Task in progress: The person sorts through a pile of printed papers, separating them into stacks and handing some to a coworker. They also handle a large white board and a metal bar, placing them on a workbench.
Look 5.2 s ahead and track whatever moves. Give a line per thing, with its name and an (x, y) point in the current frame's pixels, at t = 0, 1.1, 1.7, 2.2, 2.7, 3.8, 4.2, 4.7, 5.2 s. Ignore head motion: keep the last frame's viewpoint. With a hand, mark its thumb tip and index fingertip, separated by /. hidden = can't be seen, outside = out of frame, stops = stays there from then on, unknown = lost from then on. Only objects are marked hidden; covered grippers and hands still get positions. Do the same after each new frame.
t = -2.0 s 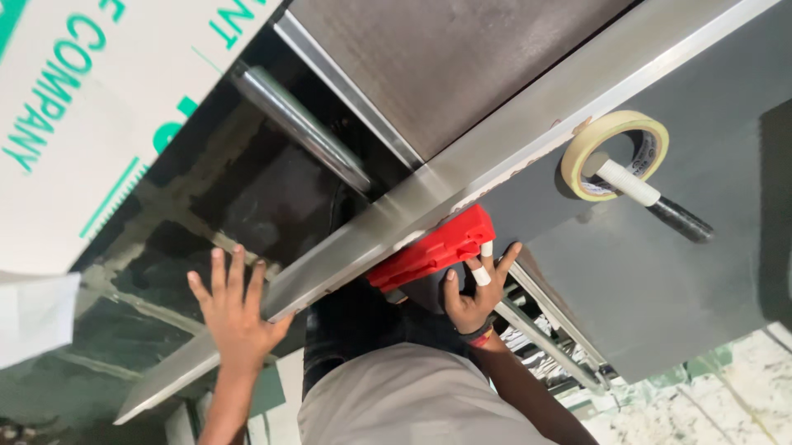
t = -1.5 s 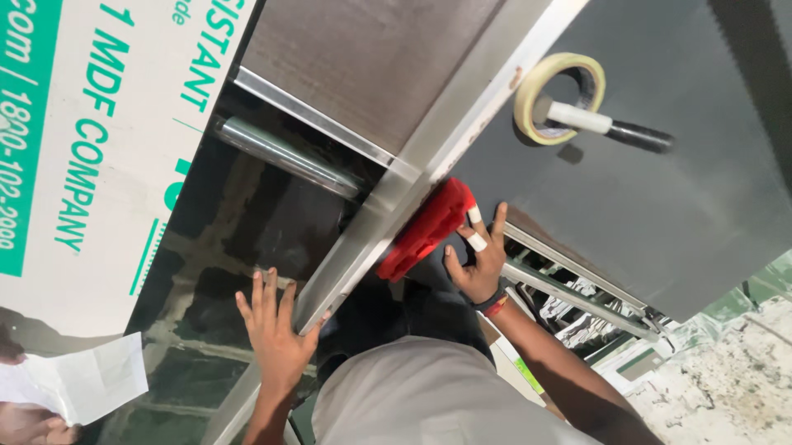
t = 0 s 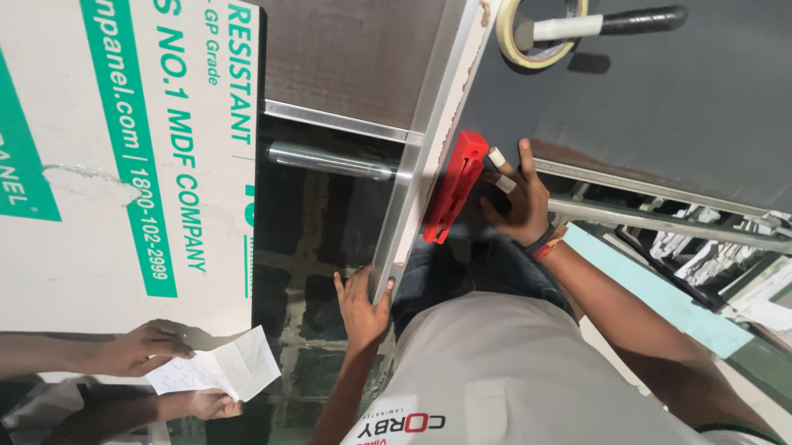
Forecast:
left hand: (390, 284)/(371, 267) (350, 264)/(356, 233) (323, 227)/(356, 214) (310, 224)/(338, 212) (318, 226)/(341, 217) (297, 222)/(324, 214) (330, 226)/(365, 225) (342, 211)/(372, 205) (326, 224)/(350, 218)
right hand: (485, 200)/(510, 152) (493, 198)/(495, 180) (554, 190)/(549, 153) (590, 203)/(583, 168) (578, 201)/(575, 160) (481, 156)/(454, 157) (479, 155)/(453, 156) (474, 159)/(449, 161) (466, 158)/(443, 162)

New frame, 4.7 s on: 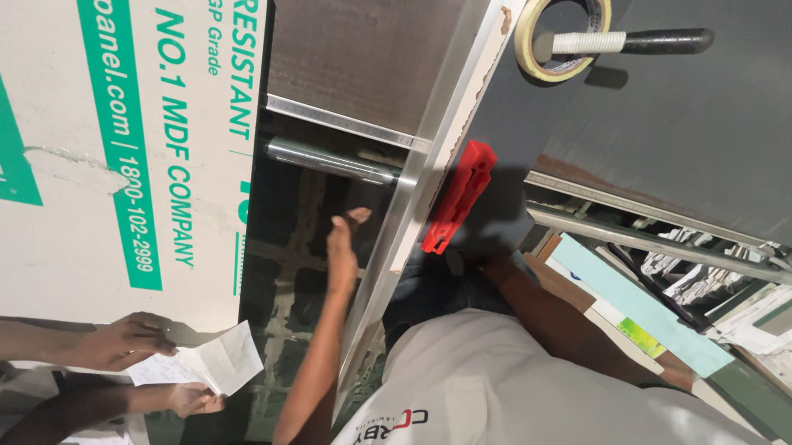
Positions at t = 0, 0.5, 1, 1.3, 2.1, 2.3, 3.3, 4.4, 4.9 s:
left hand: (336, 213)/(368, 207) (319, 225)/(344, 219) (347, 296)/(353, 309) (338, 318)/(346, 325) (335, 319)/(339, 331) (343, 333)/(338, 322) (285, 395)/(291, 390) (550, 349)/(575, 331) (554, 328)/(575, 306)
right hand: (475, 167)/(450, 167) (467, 166)/(443, 168) (470, 173)/(449, 175) (468, 169)/(448, 169) (469, 164)/(456, 168) (446, 199)/(448, 202) (375, 187)/(373, 182) (77, 376)/(60, 379) outside

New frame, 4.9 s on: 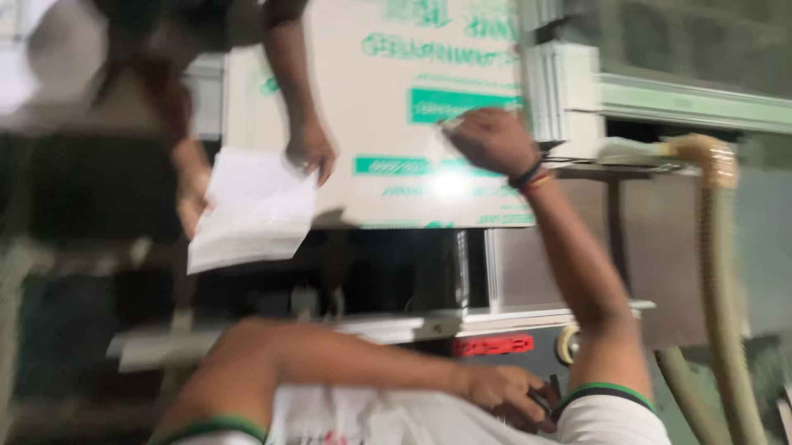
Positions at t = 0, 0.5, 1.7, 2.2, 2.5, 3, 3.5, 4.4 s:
white printed label sheet: (254, 210) (254, 210) (276, 206) (282, 222) (279, 253) (261, 226) (259, 232) (290, 276)
left hand: (542, 421)/(558, 420) (519, 354)/(527, 361) (195, 280)/(191, 291) (225, 260)/(230, 265) (232, 247)/(257, 241) (222, 261)/(240, 236) (206, 269)/(225, 243) (264, 262)/(273, 254)
right hand: (445, 134)/(451, 135) (416, 115)/(420, 115) (326, 205)/(324, 203) (328, 221)/(324, 217) (332, 246)/(334, 232) (333, 245)/(335, 222) (322, 244)/(326, 220) (309, 227)/(301, 193)

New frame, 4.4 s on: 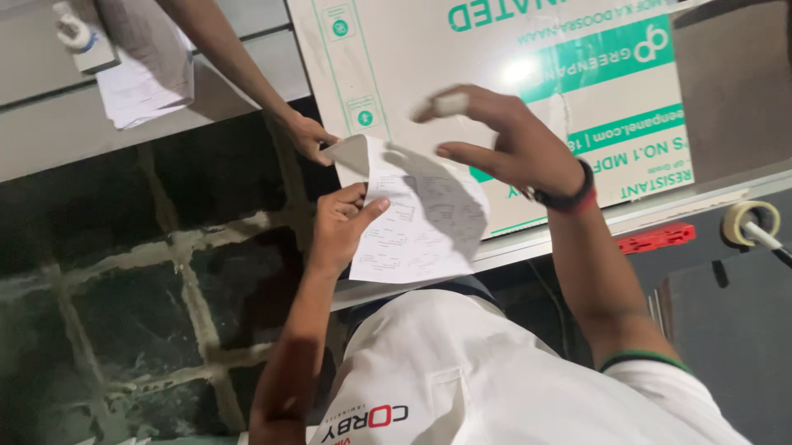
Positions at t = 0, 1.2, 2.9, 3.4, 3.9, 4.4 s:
white printed label sheet: (411, 213) (445, 211) (389, 233) (288, 257) (279, 230) (256, 286)
small white sticker label: hidden hidden (510, 135) (540, 134) (505, 90) (476, 23)
left hand: (387, 204)/(391, 195) (387, 217)/(391, 207) (374, 224)/(373, 209) (274, 280)/(268, 279) (261, 259)/(252, 252) (235, 288)/(231, 283)
right hand: (438, 157)/(421, 121) (500, 174)/(503, 161) (516, 140)/(513, 140) (552, 127)/(564, 122) (511, 88)/(537, 75) (494, 11)/(509, 4)

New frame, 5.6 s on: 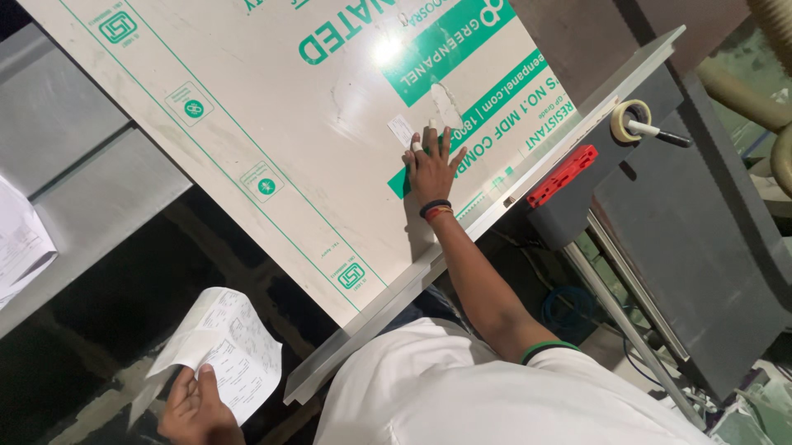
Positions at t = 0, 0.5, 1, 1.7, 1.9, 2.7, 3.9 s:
white printed label sheet: (223, 349) (221, 350) (222, 336) (243, 305) (266, 292) (298, 306) (276, 289)
left hand: (202, 370)/(198, 363) (208, 369)/(200, 361) (225, 361)/(219, 359) (245, 319)/(235, 314) (256, 308)/(247, 299) (296, 322)/(282, 315) (260, 310)/(244, 306)
right hand: (407, 148)/(411, 136) (394, 159)/(395, 133) (404, 149)/(416, 143) (403, 168)/(406, 136) (387, 149)/(389, 126) (402, 169)/(413, 141) (372, 175)/(389, 130)

